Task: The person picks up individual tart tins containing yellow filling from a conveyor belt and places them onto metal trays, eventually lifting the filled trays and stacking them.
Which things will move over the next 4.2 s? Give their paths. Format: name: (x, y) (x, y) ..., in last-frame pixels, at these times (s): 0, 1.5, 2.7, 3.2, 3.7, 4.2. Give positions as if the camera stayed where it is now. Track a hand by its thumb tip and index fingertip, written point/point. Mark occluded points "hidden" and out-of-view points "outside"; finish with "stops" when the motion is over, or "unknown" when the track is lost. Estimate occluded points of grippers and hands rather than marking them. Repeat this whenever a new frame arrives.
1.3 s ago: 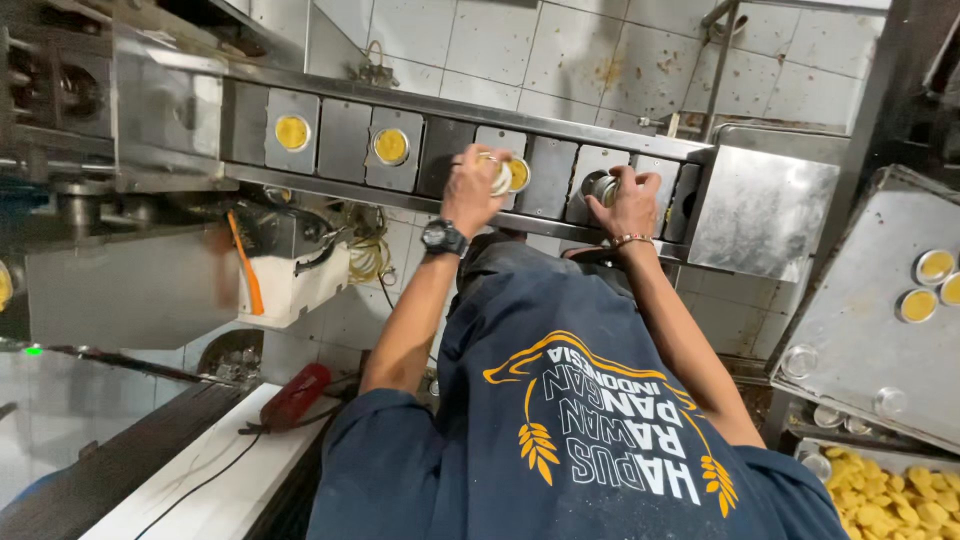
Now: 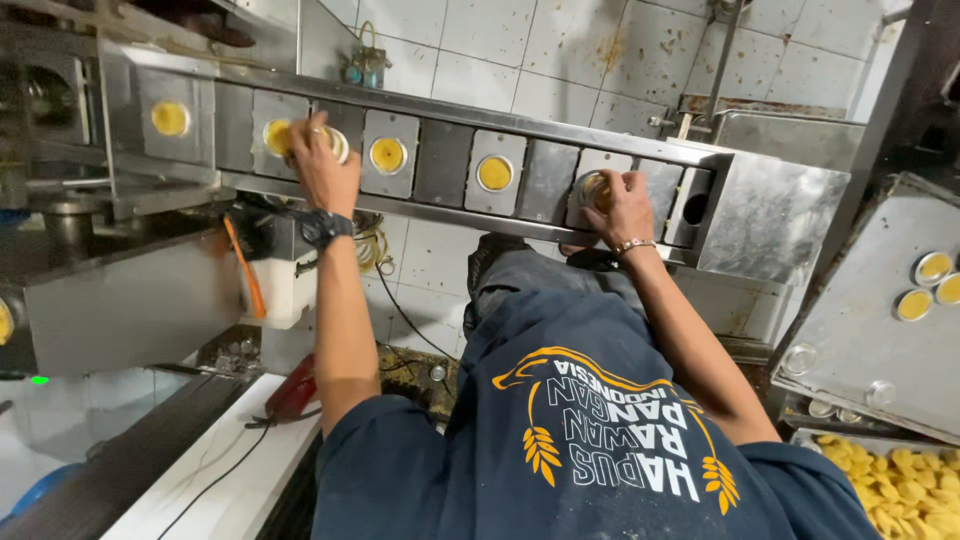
stack of filled tart tins: (329, 144) (461, 169) (459, 168) (530, 185) (491, 184) (530, 210)
stack of filled tart tins: (597, 191) (600, 183) (611, 189) (637, 198) (634, 202) (652, 199)
left hand: (352, 157)/(322, 109) (479, 202)/(487, 162) (477, 200)/(484, 162) (546, 215)/(562, 183) (500, 205)/(517, 169) (540, 231)/(561, 197)
right hand: (584, 218)/(600, 176) (574, 202)/(601, 161) (582, 201)/(602, 177) (614, 202)/(640, 174) (617, 198)/(628, 181) (642, 217)/(665, 184)

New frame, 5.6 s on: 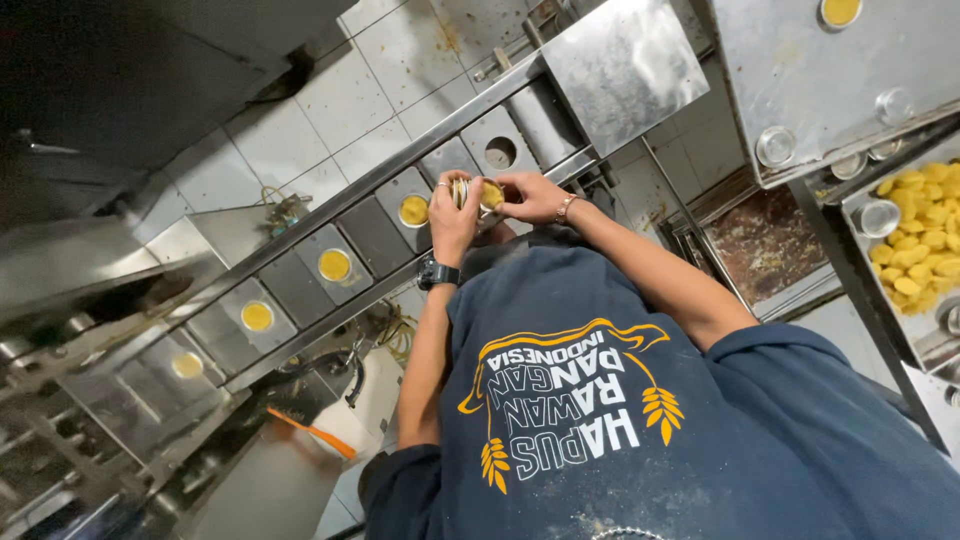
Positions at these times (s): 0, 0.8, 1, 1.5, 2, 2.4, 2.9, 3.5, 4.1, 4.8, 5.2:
stack of filled tart tins: (461, 193) (471, 185) (458, 200) (420, 222) (467, 201) (467, 177) (468, 169) (402, 199) (475, 197) (474, 206) (468, 205)
tart tin with yellow dough: (490, 195) (640, 117) (612, 138) (577, 164) (265, 311) stops
tart tin with yellow dough: hidden hidden hidden hidden (520, 184) (552, 150) (570, 112) (510, 133) (413, 221) stops
tart tin with yellow dough: hidden hidden hidden hidden hidden hidden hidden hidden (530, 155) (500, 146) (472, 180)
left hand: (483, 183)/(469, 183) (476, 200)/(462, 167) (459, 200)/(442, 184) (428, 209)/(400, 201) (488, 192)/(463, 192) (500, 182)/(465, 165) (487, 193)/(468, 158) (432, 207)/(397, 183) (503, 205)/(481, 181) (498, 213)/(477, 178) (492, 217)/(466, 174)
right hand: (486, 217)/(478, 199) (530, 153)/(549, 130) (507, 157)/(525, 134) (488, 183)/(495, 158) (473, 228)/(465, 195) (530, 171)/(536, 156) (534, 144)/(558, 139) (507, 191)/(502, 151) (520, 158)/(523, 148) (497, 203)/(490, 155) (492, 202)/(494, 200)

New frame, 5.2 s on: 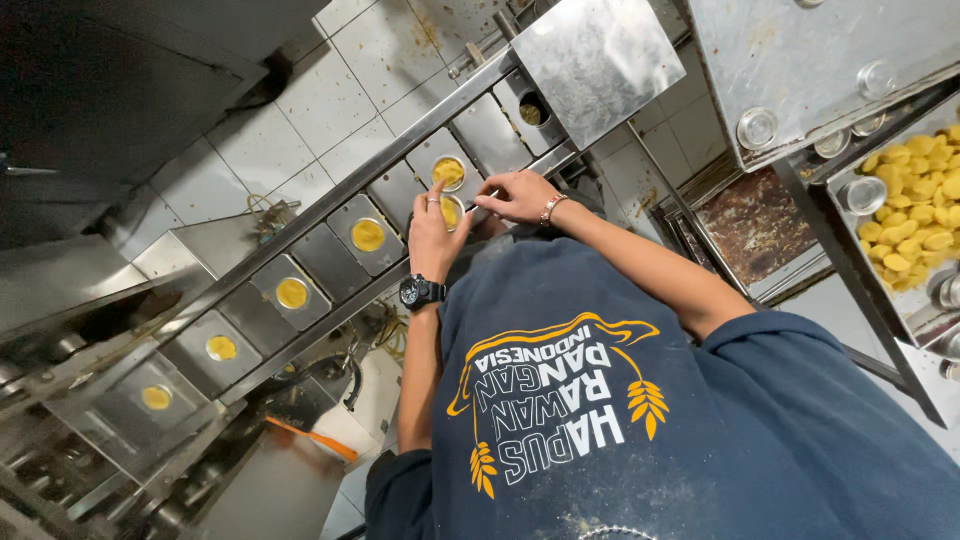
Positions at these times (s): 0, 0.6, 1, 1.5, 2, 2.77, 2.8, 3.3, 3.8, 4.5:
stack of filled tart tins: (447, 213) (498, 141) (499, 153) (560, 132) hidden hidden hidden hidden hidden hidden
stack of filled tart tins: hidden hidden hidden outside outside outside outside outside outside (834, 12)
left hand: (474, 221)/(445, 180) (504, 177)/(477, 118) (492, 183)/(476, 137) (655, 56)/(641, 25) outside outside outside outside (820, 45)/outside (833, 37)/(866, 10)
right hand: (473, 207)/(475, 203) (494, 176)/(494, 193) (593, 158)/(579, 162) outside outside outside outside outside outside outside

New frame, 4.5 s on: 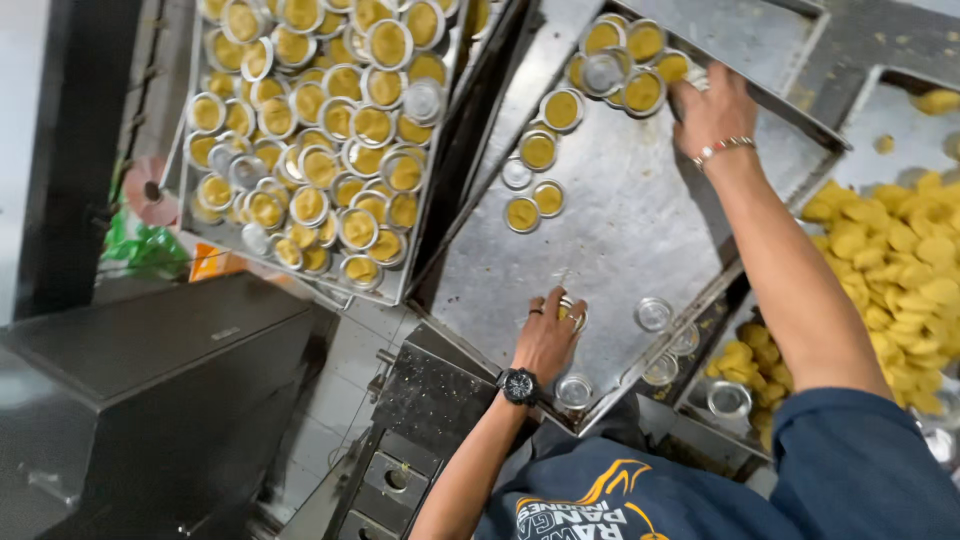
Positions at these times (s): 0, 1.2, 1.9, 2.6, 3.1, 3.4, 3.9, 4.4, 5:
stack of filled tart tins: (693, 84) (620, 225) (533, 362) (375, 515) (356, 535) outside (369, 524) outside (384, 503)
stack of filled tart tins: (569, 312) (504, 245) (381, 496) outside outside outside outside outside outside
left hand: (575, 337)/(585, 312) (530, 244)/(508, 229) (395, 499)/(383, 488) outside outside outside outside outside outside
right hand: (682, 124)/(669, 88) (624, 256)/(623, 221) (522, 375)/(524, 350) (391, 528)/(368, 517) outside outside (392, 531)/(358, 524) outside (380, 521)/(376, 495)

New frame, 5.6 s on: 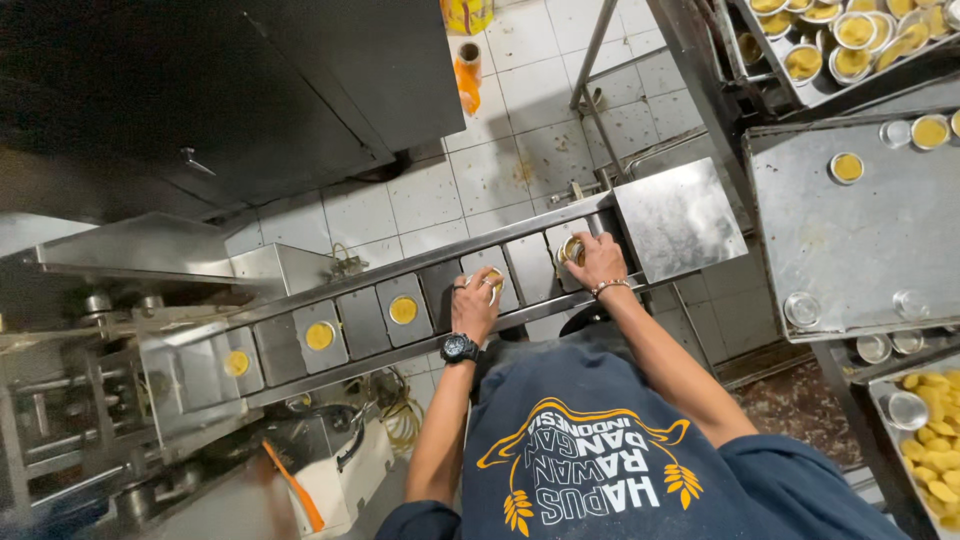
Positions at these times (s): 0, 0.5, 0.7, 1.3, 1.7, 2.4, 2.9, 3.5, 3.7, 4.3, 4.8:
stack of filled tart tins: (573, 251) (552, 269) (567, 256) (567, 256) (588, 247) (574, 255) (559, 259) (586, 251) (577, 254) (607, 243) (603, 252)
stack of filled tart tins: (485, 287) (452, 311) (434, 304) (475, 286) (451, 292) (443, 310) (469, 306) (470, 316) (476, 318) (502, 305) (494, 304)
left hand: (504, 296)/(509, 281) (469, 314)/(472, 299) (448, 313)/(450, 295) (492, 294)/(487, 266) (469, 301)/(460, 275) (462, 313)/(446, 285) (491, 311)/(480, 281) (486, 320)/(478, 295) (490, 320)/(483, 296) (515, 312)/(521, 285) (505, 313)/(514, 281)
right hand: (563, 269)/(571, 236) (531, 287)/(557, 259) (547, 270)/(574, 242) (545, 278)/(561, 248) (574, 269)/(589, 245) (557, 272)/(572, 241) (535, 278)/(556, 250) (564, 270)/(583, 237) (553, 269)/(578, 236) (607, 242)/(614, 232) (584, 256)/(601, 237)

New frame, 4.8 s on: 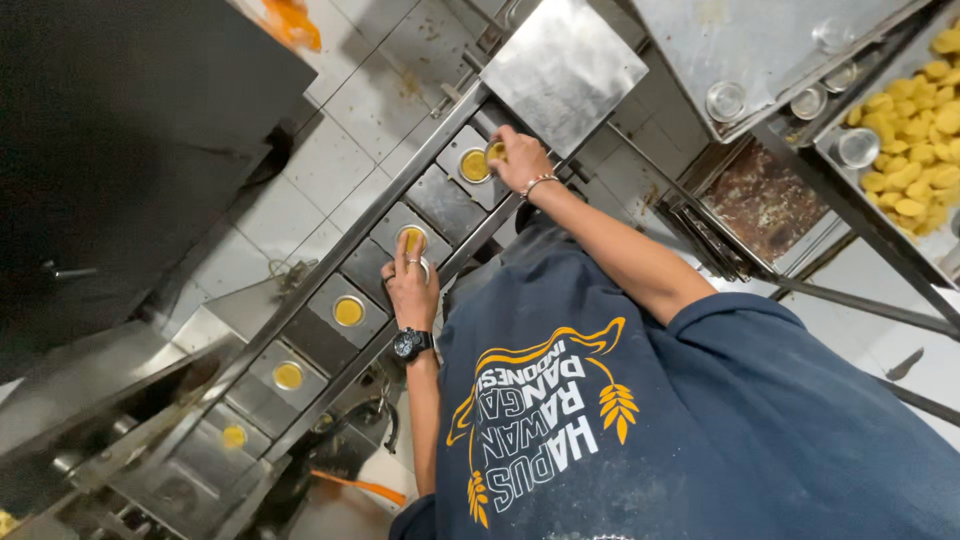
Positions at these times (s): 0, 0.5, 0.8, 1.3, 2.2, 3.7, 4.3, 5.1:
stack of filled tart tins: (497, 153) (498, 130) (491, 133) (465, 173) hidden hidden hidden hidden
stack of filled tart tins: (415, 267) (408, 257) (433, 226) (407, 263) (430, 259) (434, 208) (421, 215) (389, 256)
tart tin with yellow dough: hidden hidden hidden hidden (434, 309) (270, 319) stops
tart tin with yellow dough: hidden hidden hidden hidden hidden (477, 189) (484, 141) (447, 196)
left hand: (433, 268)/(421, 235) (429, 259)/(411, 221) (449, 238)/(436, 187) (428, 270)/(407, 227) (453, 250)/(438, 245) (478, 203)/(438, 182) (451, 225)/(428, 190) (408, 245)/(387, 230)
right hand: (481, 167)/(487, 138) (496, 142)/(492, 138) (481, 168)/(483, 132) (447, 243)/(443, 175) (469, 260)/(466, 238) (486, 204)/(487, 205) (495, 171)/(505, 139) (463, 234)/(447, 204)

